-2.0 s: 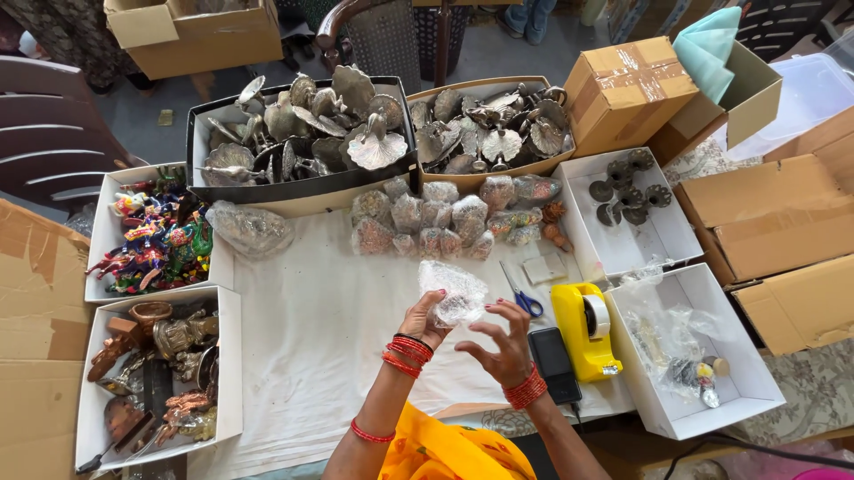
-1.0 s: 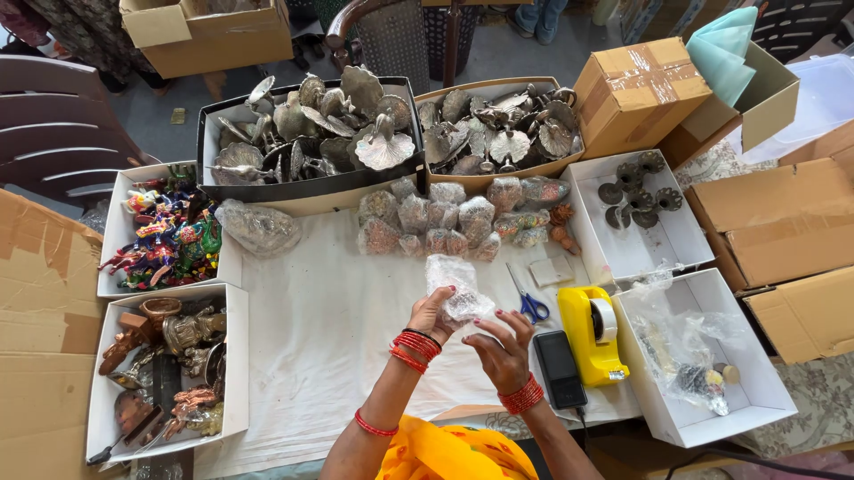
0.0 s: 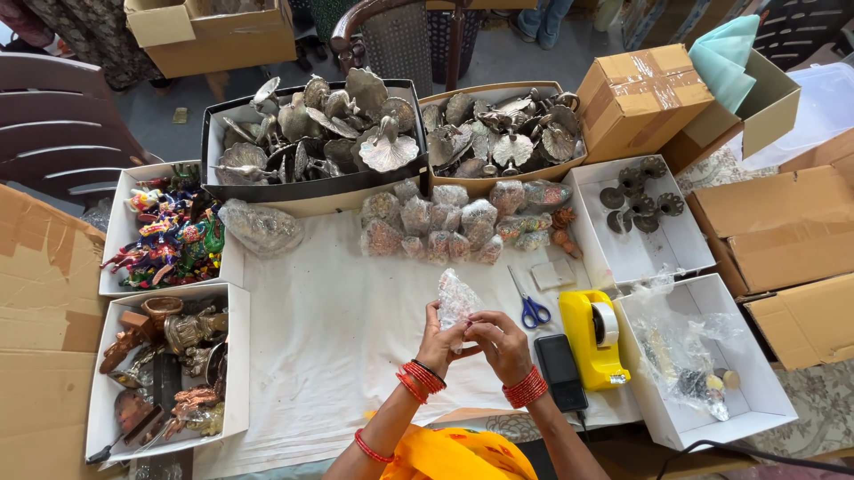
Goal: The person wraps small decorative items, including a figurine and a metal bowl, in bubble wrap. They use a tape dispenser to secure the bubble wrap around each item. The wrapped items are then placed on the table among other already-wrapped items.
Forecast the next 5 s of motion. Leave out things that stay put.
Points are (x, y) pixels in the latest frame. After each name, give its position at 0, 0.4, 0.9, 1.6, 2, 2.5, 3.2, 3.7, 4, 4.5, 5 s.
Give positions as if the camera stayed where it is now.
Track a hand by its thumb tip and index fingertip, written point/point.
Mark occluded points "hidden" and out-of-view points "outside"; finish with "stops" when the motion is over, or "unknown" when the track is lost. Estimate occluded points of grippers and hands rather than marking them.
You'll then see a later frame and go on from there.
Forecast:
small bubble-wrapped figurine: (456, 303) (451, 315) (457, 323) (439, 311) (436, 305) (432, 304) (432, 301) (438, 305) (437, 303) (429, 297) (436, 298)
left hand: (466, 323)/(447, 301) (457, 327)/(444, 311) (467, 362)/(451, 319) (440, 330)/(428, 307) (438, 324)/(424, 305) (434, 314)/(422, 303) (442, 316)/(417, 300) (449, 318)/(428, 306) (446, 318)/(424, 306) (445, 315)/(415, 299) (442, 304)/(435, 298)
right hand: (473, 331)/(471, 325) (460, 346)/(472, 298) (461, 353)/(467, 300) (502, 313)/(471, 307) (460, 314)/(463, 294) (446, 347)/(461, 332) (464, 336)/(466, 332) (474, 326)/(473, 321) (458, 338)/(468, 326) (464, 331)/(468, 330) (468, 339)/(467, 340)

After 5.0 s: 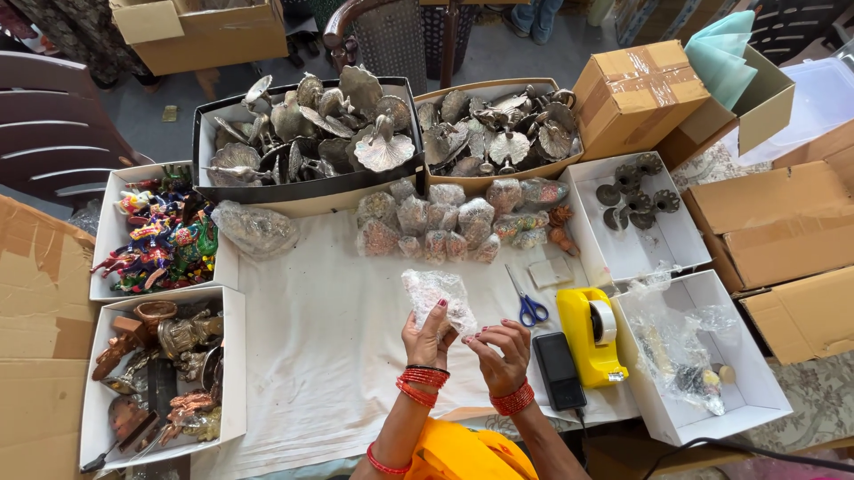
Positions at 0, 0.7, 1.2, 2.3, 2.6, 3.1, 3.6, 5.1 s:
small bubble-wrapped figurine: (436, 300) (431, 294) (431, 296) (408, 296) (418, 298) (417, 297) (417, 298) (442, 304)
left hand: (442, 306)/(435, 300) (452, 308)/(428, 294) (455, 308)/(430, 295) (429, 302)/(398, 293) (441, 305)/(411, 293) (440, 306)/(410, 295) (440, 306)/(411, 296) (456, 320)/(443, 302)
right hand: (469, 341)/(468, 342) (461, 336)/(476, 330) (478, 329)/(479, 329) (519, 326)/(505, 323) (464, 334)/(477, 320) (478, 326)/(468, 329) (467, 337)/(467, 324) (505, 332)/(493, 321)

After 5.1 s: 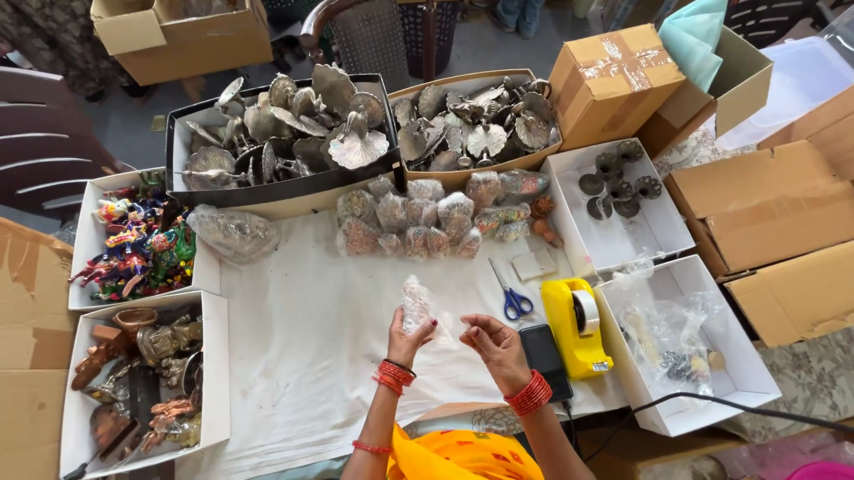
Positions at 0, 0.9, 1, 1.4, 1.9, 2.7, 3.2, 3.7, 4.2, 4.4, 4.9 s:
small bubble-wrapped figurine: (416, 307) (425, 324) stops
left hand: (432, 322)/(420, 305) (442, 325)/(442, 326) (441, 324)/(443, 327) (443, 327)/(445, 330) (457, 333)/(450, 334) (435, 377)/(429, 373) (445, 366)/(441, 359) (435, 345)/(430, 350) (433, 346)/(428, 348) (427, 341)/(422, 339) (419, 341)/(387, 311)
right hand: (477, 332)/(466, 321) (454, 332)/(453, 318) (454, 333)/(453, 320) (464, 326)/(457, 317) (467, 334)/(462, 331) (443, 352)/(440, 345) (434, 345)/(433, 337) (449, 353)/(436, 341) (438, 355)/(435, 351) (433, 349)/(431, 350) (426, 350)/(437, 340)

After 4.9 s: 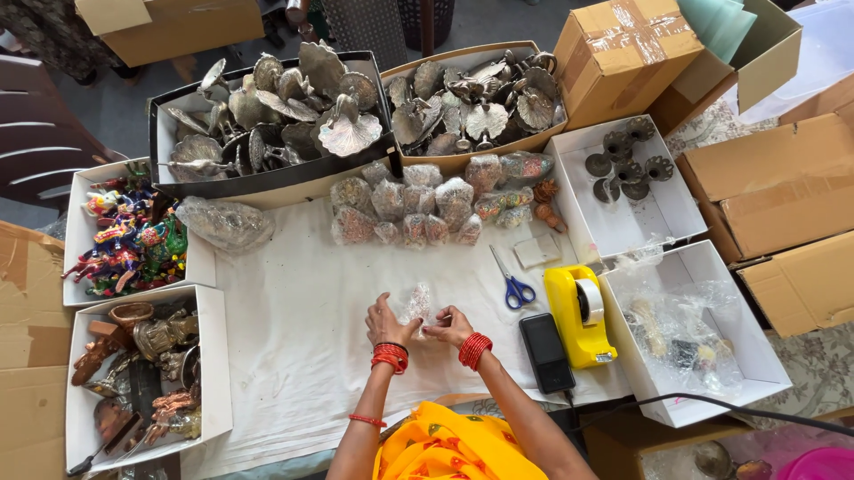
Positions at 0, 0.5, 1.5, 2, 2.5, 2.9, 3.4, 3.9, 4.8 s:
left hand: (417, 320)/(384, 290) (412, 308)/(401, 304) (425, 305)/(402, 285) (424, 310)/(399, 291) (434, 308)/(405, 286) (435, 306)/(404, 279) (435, 309)/(408, 283) (439, 314)/(412, 299) (442, 323)/(432, 301)
right hand: (425, 329)/(437, 319) (423, 330)/(436, 321) (630, 345)/(633, 338) (602, 344)/(603, 340) (616, 325)/(612, 328) (611, 345)/(610, 342) (605, 365)/(604, 362) (602, 362)/(600, 361) (491, 316)/(490, 318)

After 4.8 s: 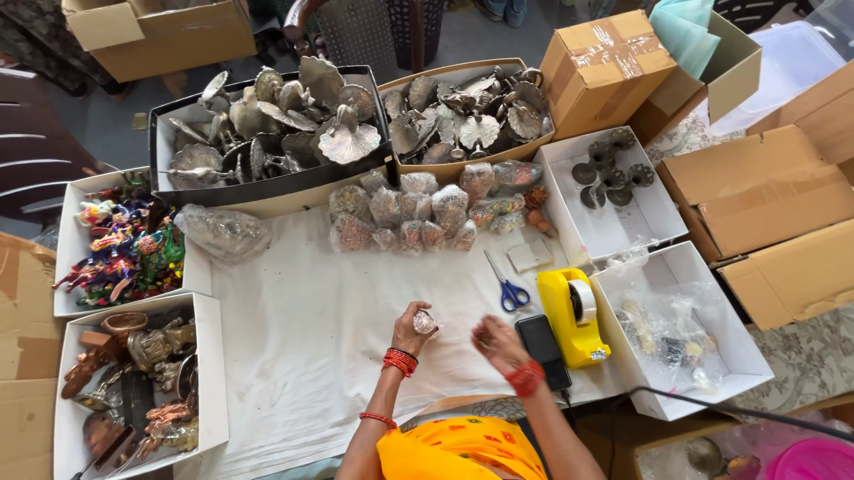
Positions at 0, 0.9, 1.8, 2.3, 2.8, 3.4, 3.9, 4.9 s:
left hand: (439, 327)/(428, 306) (425, 332)/(418, 312) (420, 329)/(416, 321) (420, 330)/(424, 314) (417, 330)/(416, 321) stops
right hand: (487, 319)/(486, 321) (440, 316)/(439, 317) (438, 319)/(435, 319) (429, 322)/(427, 325) (426, 325)/(422, 329) (420, 336)/(420, 330) (417, 328)/(424, 326) (412, 333)/(425, 341)

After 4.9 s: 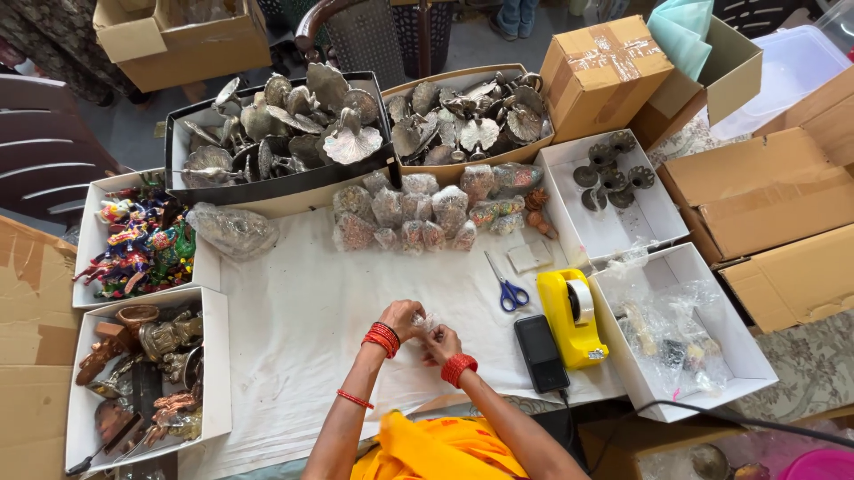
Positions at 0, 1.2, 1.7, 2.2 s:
small bubble-wrapped figurine: (426, 329) (436, 323) (439, 317) (424, 298)
left hand: (423, 329)/(422, 315) (398, 308)/(407, 289) (437, 326)/(443, 312) (424, 307)/(423, 299)
right hand: (418, 329)/(431, 337) (446, 310)/(429, 299) (447, 294)/(423, 265) (417, 332)/(429, 279)

